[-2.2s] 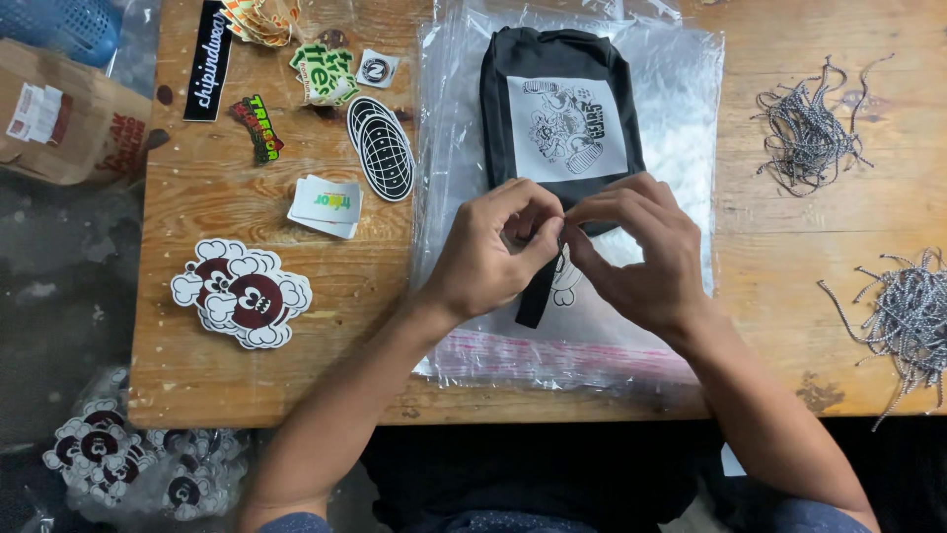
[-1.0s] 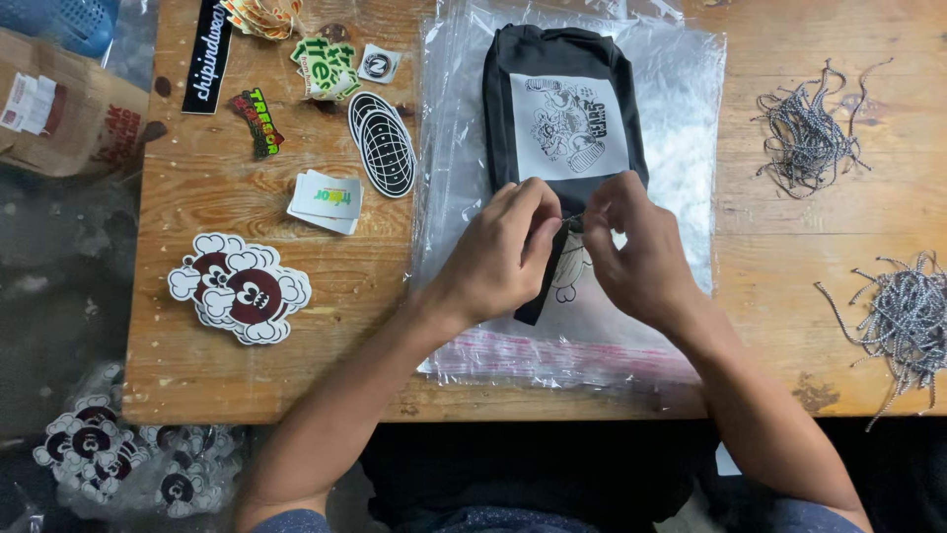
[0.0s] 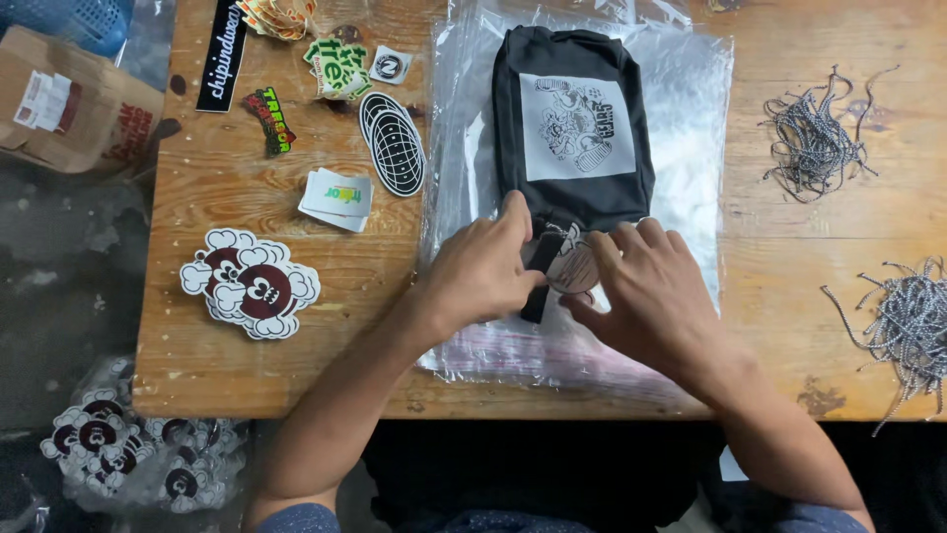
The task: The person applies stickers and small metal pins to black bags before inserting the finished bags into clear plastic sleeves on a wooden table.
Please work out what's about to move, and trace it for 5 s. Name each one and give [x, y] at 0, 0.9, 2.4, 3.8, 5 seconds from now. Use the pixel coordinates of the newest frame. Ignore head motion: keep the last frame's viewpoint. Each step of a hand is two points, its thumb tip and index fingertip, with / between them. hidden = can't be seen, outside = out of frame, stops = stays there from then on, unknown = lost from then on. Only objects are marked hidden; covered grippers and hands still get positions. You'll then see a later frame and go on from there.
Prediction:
black pouch with white printed patch: [573, 129] [573, 129] [561, 136] [713, 374] [726, 402]
skull and crossbones tag: [574, 265] [578, 177] [536, 174] [734, 417] [736, 442]
clear plastic sleeve: [574, 200] [574, 200] [574, 200] [574, 213] [589, 221]
left hand: [539, 282]/[527, 243] [544, 289]/[536, 250] [527, 188]/[480, 154] [519, 327]/[527, 308] [563, 286]/[581, 282]
right hand: [567, 305]/[594, 245] [629, 195]/[596, 168] [595, 178]/[631, 171] [738, 389]/[778, 336] [752, 413]/[786, 410]

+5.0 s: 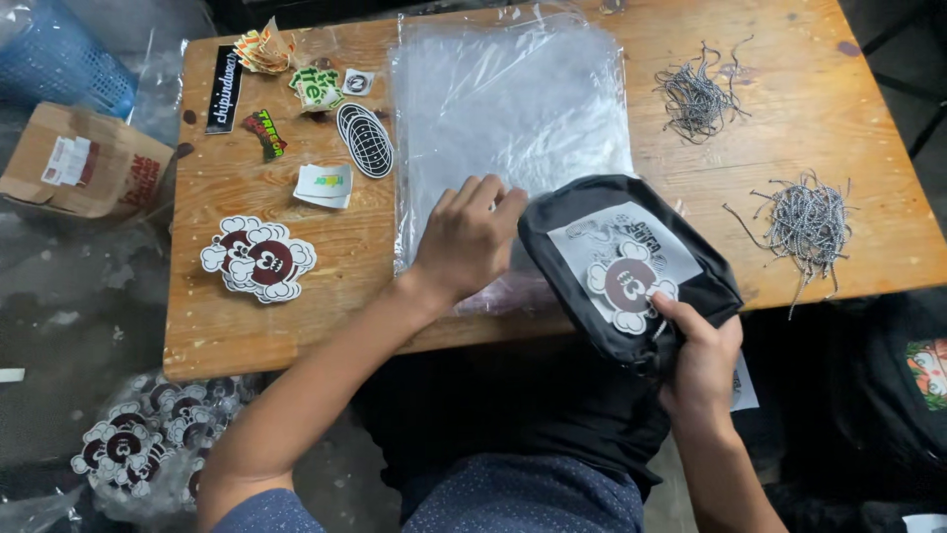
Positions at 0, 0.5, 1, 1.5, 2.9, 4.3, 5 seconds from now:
black pouch with white printed patch: [629, 269] [552, 199] [559, 144] [559, 134] [538, 144] [549, 141] [549, 141]
skull and crossbones tag: [630, 284] [555, 218] [556, 174] [554, 147] hidden [535, 162] [535, 162]
left hand: [502, 211]/[515, 207] [542, 244]/[562, 229] [557, 242]/[533, 234] [504, 243]/[520, 243] [525, 157]/[515, 117] [262, 154]/[259, 153] [272, 148]/[277, 139]
right hand: [655, 280]/[684, 280] [568, 235]/[578, 232] [581, 181]/[582, 179] [577, 158]/[578, 158] [554, 153]/[570, 117] [342, 105]/[335, 116] [354, 193]/[334, 192]

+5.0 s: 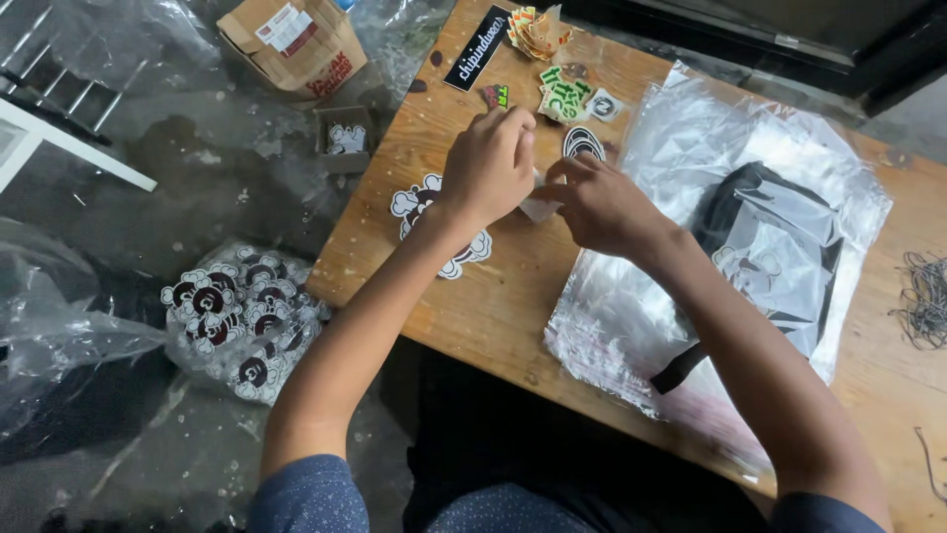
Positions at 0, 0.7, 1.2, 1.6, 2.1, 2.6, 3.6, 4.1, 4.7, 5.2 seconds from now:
clear plastic sleeve: [725, 266] [725, 266] [721, 266] [749, 278] [770, 278] [772, 281] [740, 286] [743, 297] [749, 307] [781, 276]
white sticker with green and yellow logo: [539, 200] [730, 280] [816, 459] [834, 448] [843, 314] [881, 292] [904, 349] stops
left hand: [524, 138]/[530, 131] [723, 244]/[712, 240] [667, 391]/[724, 349] [766, 344]/[775, 343] [798, 358]/[795, 360] [809, 360]/[797, 366] [595, 337]/[604, 313] [551, 379]/[650, 349] [580, 359]/[634, 360] [658, 287]/[657, 323]
right hand: [559, 212]/[541, 200] [743, 302]/[731, 285] [790, 477]/[787, 454] [776, 452]/[771, 422] [734, 336]/[741, 318] [735, 306]/[794, 268] [794, 458]/[795, 486] [783, 500]/[802, 438] [795, 468]/[773, 435] [851, 386]/[810, 392]

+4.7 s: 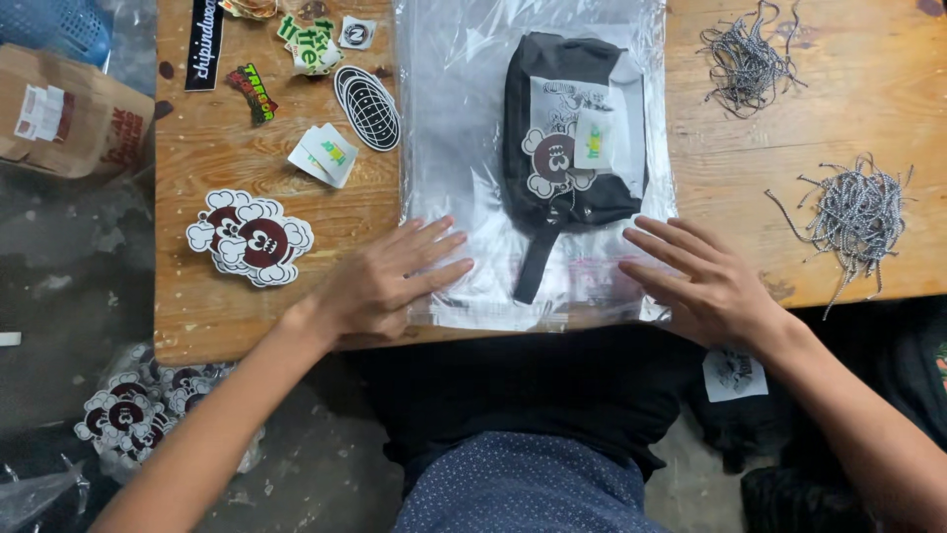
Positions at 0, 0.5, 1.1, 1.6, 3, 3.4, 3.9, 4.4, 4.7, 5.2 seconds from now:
black pouch with white printed patch: [574, 133] [574, 133] [574, 133] [574, 133] [649, 30] [455, 217] outside [272, 532] [284, 505] outside
clear plastic sleeve: [536, 163] [537, 119] [536, 112] [534, 108] [641, 22] [457, 166] outside outside [260, 509] outside
left hand: [428, 291]/[471, 266] [430, 190]/[464, 222] [458, 172]/[436, 193] [512, 181]/[505, 167] [461, 125]/[448, 47] [374, 249]/[348, 204] outside outside outside [313, 363]/[294, 325]
right hand: [647, 286]/[617, 268] [664, 188]/[639, 211] [649, 173]/[664, 187] [641, 174]/[668, 153] [693, 96]/[721, 38] [610, 169]/[600, 177] [78, 447]/[121, 433] [279, 468]/[277, 456] [300, 434]/[303, 401] [337, 372]/[321, 340]

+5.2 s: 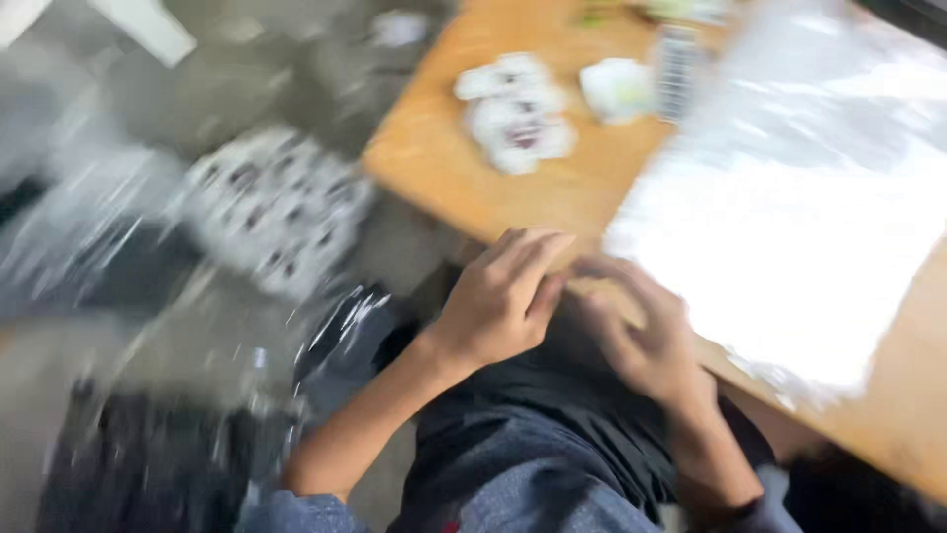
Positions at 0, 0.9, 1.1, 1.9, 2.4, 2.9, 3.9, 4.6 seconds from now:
black pouch with white printed patch: [770, 503] [770, 503] [770, 503] outside outside [877, 340] [837, 296] [864, 295]
left hand: [562, 276]/[576, 235] [897, 412]/outside outside outside/[800, 505] outside [784, 292]/[793, 280] [863, 183]/[786, 193] outside
right hand: [586, 299]/[575, 261] outside outside outside outside [783, 371]/[871, 276] outside/[944, 335] outside

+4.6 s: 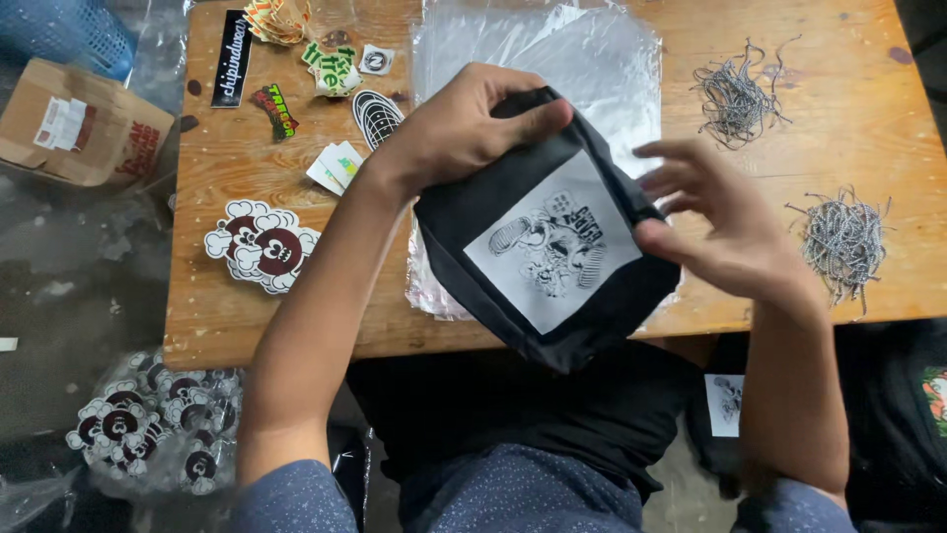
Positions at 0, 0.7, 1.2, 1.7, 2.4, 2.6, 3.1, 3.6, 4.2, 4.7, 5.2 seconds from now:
black pouch with white printed patch: [550, 241] [557, 137] [549, 156] [553, 196] [556, 146] [544, 164] stops
black and white string: hidden hidden hidden hidden hidden hidden hidden [797, 216] [807, 245] [475, 236] [245, 294]
left hand: [575, 111]/[549, 144] [508, 79]/[503, 75] [504, 120]/[494, 116] [512, 129]/[500, 151] [519, 159]/[484, 155] [511, 184]/[472, 174] [643, 201]/[630, 170] [774, 230]/[799, 212] [746, 265]/[726, 273] [445, 257]/[441, 267] [252, 292]/[242, 297]
right hand: [637, 236]/[637, 154] [652, 117]/[661, 155] [633, 100]/[631, 117] [619, 90]/[612, 118] [625, 112]/[623, 131] [605, 130]/[614, 126] [766, 183]/[767, 184] [787, 219]/[792, 228] [940, 189]/[929, 186] [532, 185]/[518, 184] [285, 259]/[307, 219]

